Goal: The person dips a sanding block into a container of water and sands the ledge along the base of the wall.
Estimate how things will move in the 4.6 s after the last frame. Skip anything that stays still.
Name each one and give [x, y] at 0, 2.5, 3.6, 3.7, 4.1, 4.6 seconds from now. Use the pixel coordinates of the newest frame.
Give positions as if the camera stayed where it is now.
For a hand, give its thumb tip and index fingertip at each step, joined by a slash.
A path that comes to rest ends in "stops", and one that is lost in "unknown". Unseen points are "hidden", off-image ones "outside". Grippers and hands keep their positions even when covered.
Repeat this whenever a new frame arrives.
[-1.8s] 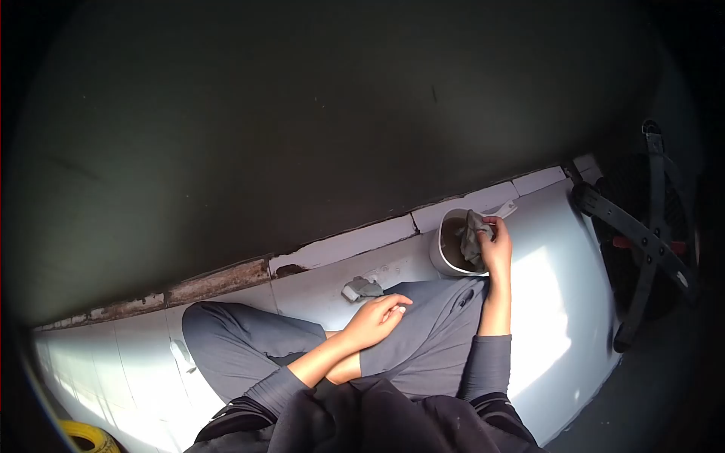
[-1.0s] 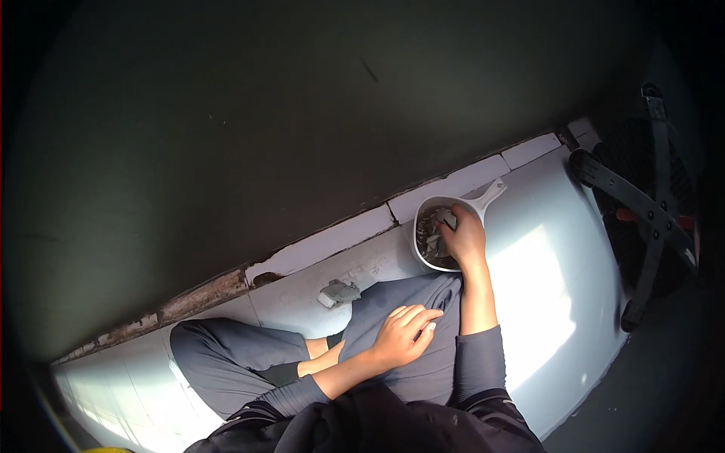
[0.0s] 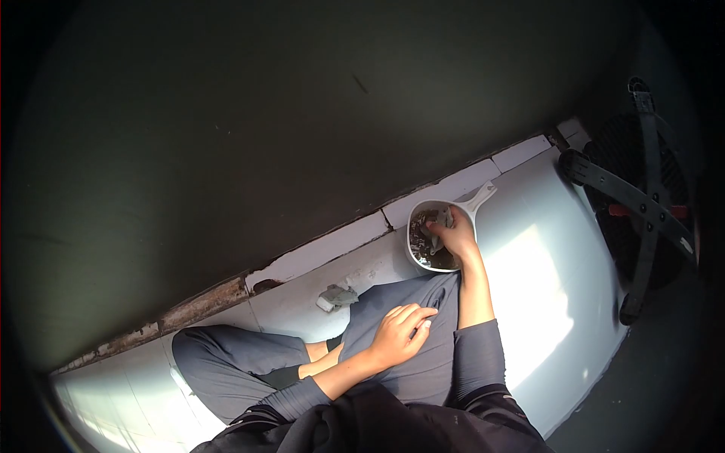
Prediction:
right hand: [427, 221]/[437, 205] [425, 230]/[424, 214] [430, 240]/[425, 215] [427, 234]/[424, 212] [419, 207]/[429, 213] [429, 198]/[430, 214]

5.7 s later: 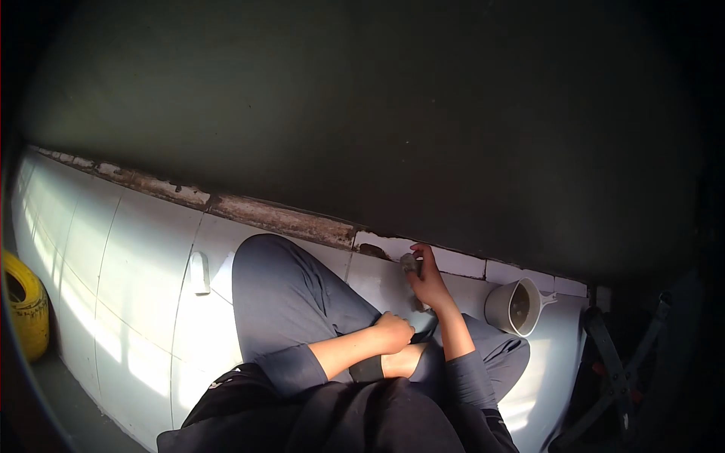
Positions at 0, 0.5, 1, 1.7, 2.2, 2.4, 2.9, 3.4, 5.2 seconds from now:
gray wet rag: [409, 265] [358, 240] [358, 242] [357, 244] [360, 240] [359, 236] [421, 258] [386, 244] [420, 252]
right hand: [412, 269]/[414, 247] [363, 243]/[356, 239] [365, 245]/[355, 243] [365, 246]/[355, 242] [366, 243]/[356, 240] [369, 240]/[360, 235] [423, 257]/[416, 251] [395, 248]/[385, 243] [421, 256]/[415, 253]

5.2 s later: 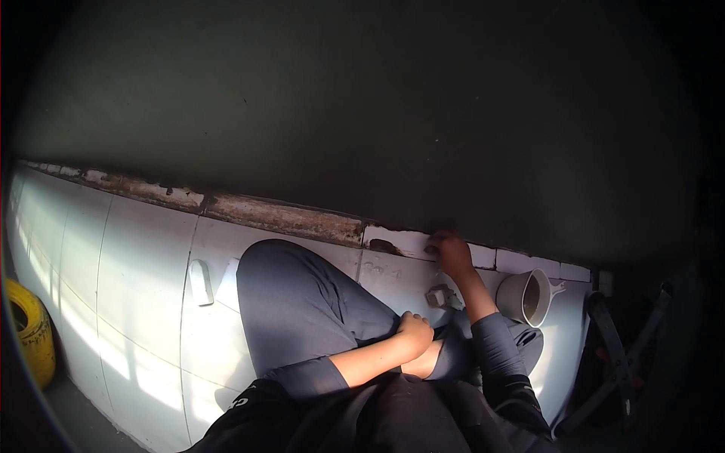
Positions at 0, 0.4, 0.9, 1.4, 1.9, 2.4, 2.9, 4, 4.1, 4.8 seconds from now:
gray wet rag: [433, 246] [425, 249] [374, 240] [406, 243] [414, 248] [404, 244] [459, 254] [440, 245] [408, 239] [470, 253]
right hand: [434, 250]/[427, 246] [435, 259]/[421, 252] [385, 247]/[368, 243] [415, 247]/[400, 241] [424, 250]/[410, 247] [410, 251]/[402, 247] [462, 259]/[454, 257] [445, 251]/[439, 247] [419, 248]/[411, 243] [472, 258]/[467, 250]

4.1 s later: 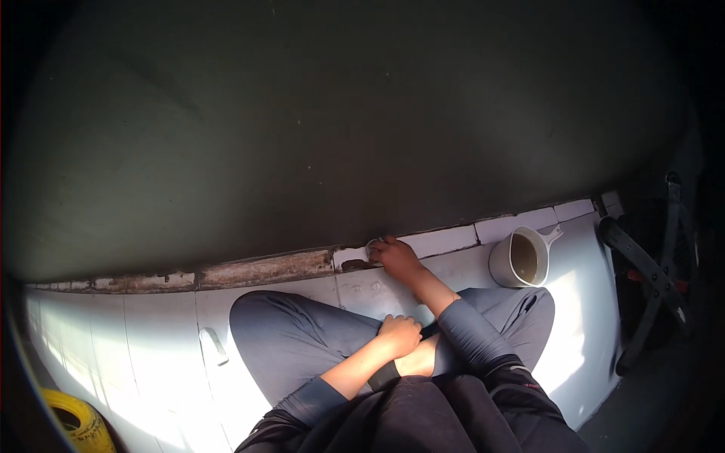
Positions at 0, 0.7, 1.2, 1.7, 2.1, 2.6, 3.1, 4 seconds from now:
gray wet rag: [373, 250] [443, 239] [403, 247] [453, 235] [471, 233] [454, 239] [380, 252] [529, 259]
left hand: [420, 334]/[413, 329] [419, 334]/[412, 328] [418, 334]/[411, 329] [418, 333]/[411, 328] [418, 333]/[410, 328] [420, 333]/[414, 327] [418, 332]/[410, 326] [514, 313]/[520, 300]
right hand: [386, 255]/[377, 253] [447, 243]/[439, 238] [413, 252]/[402, 251] [461, 239]/[449, 235] [472, 231]/[468, 225] [451, 236]/[455, 234] [379, 250]/[385, 243] [533, 248]/[534, 243]

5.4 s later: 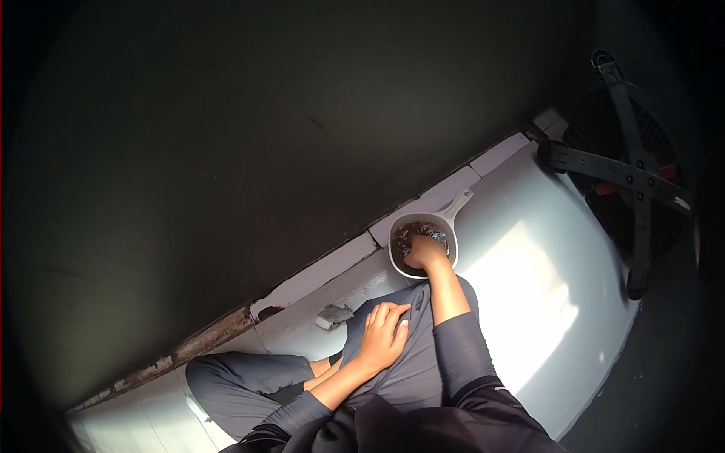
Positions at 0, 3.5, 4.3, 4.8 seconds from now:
gray wet rag: [415, 239] [408, 238] [406, 236] [416, 224]
right hand: [412, 250]/[410, 236] [415, 249]/[410, 227] [407, 244]/[402, 231] [394, 223]/[410, 225]

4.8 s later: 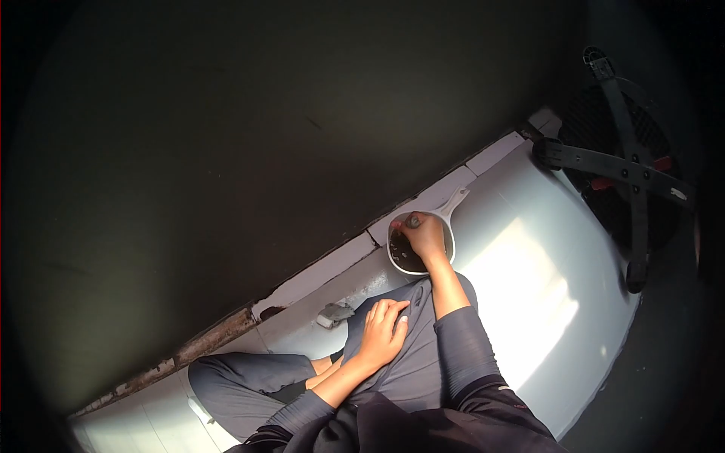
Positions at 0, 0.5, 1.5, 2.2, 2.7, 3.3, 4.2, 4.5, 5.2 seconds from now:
gray wet rag: [413, 222] [418, 223] [416, 221] [299, 328] [321, 342] stops
sanding block with gray sandpaper: [334, 314] [334, 314] [334, 314] [330, 316] [328, 309] [304, 315] [350, 255] [367, 244] [366, 246]
left hand: [404, 317]/[405, 301] [404, 318]/[405, 301] [361, 358]/[363, 340] [283, 325]/[283, 316] [292, 330]/[282, 316] [281, 326]/[280, 310] [354, 260]/[351, 242] [367, 248]/[367, 231] [361, 250]/[365, 237]
right hand: [392, 221]/[407, 223] [406, 205]/[410, 221] [405, 211]/[406, 222] [319, 318]/[302, 303] [313, 322]/[312, 302] [293, 331]/[293, 303] [400, 210]/[398, 210] [395, 210]/[394, 211] [394, 211]/[392, 212]

